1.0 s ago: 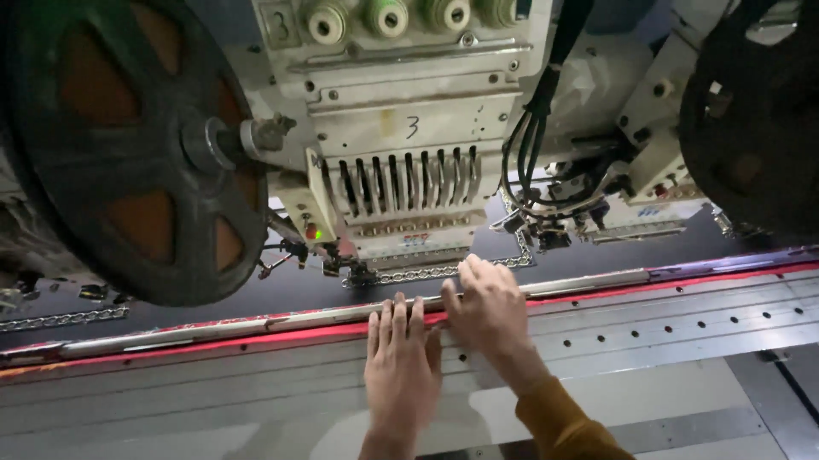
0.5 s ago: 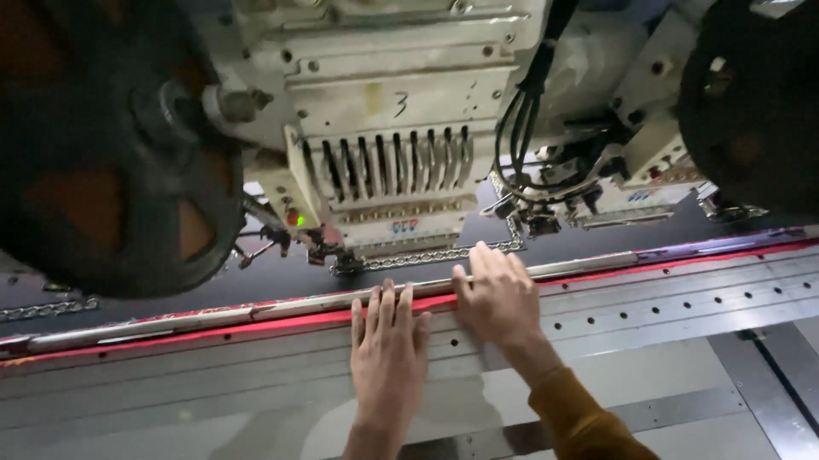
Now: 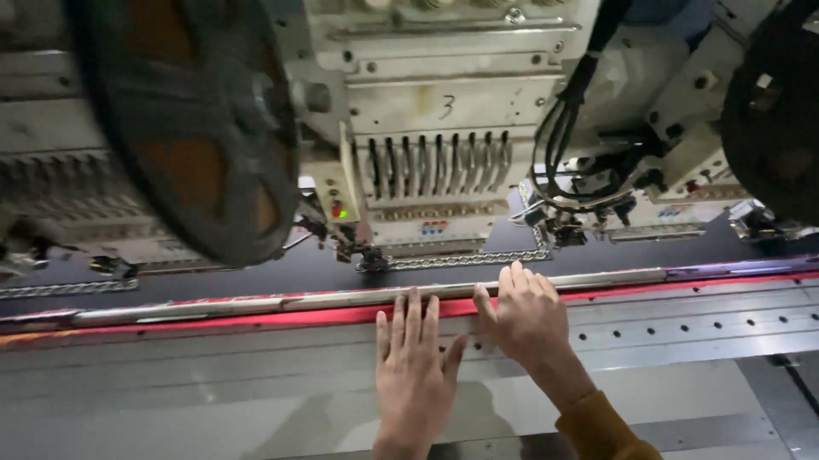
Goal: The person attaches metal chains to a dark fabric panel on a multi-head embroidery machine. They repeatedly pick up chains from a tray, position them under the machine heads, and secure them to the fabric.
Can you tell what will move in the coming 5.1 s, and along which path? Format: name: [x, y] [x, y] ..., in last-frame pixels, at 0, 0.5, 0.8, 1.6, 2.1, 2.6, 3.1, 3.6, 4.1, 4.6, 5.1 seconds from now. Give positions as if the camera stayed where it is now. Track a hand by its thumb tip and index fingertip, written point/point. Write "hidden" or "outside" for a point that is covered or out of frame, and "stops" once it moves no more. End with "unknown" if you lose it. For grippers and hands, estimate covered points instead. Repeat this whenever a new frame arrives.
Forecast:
thin gold sequin strip: hidden hidden [272, 277] [279, 275] [302, 273] [294, 283] hidden hidden hidden hidden hidden
thin gold sequin strip: hidden hidden hidden hidden hidden hidden hidden hidden outside [789, 259] [749, 244]
left hand: [466, 338]/[433, 296] [292, 296]/[305, 276] [301, 265]/[305, 256] [258, 292]/[273, 285] [297, 268]/[291, 267] [313, 277]/[307, 281] [442, 350]/[434, 342] outside outside [787, 262]/[786, 259] [747, 253]/[735, 234]
right hand: [477, 290]/[503, 277] [425, 341]/[458, 304] [420, 339]/[456, 304] [431, 334]/[456, 304] [432, 337]/[456, 301] [440, 341]/[458, 305] [679, 359]/[665, 339] outside outside [802, 290]/[793, 257] [762, 280]/[764, 254]

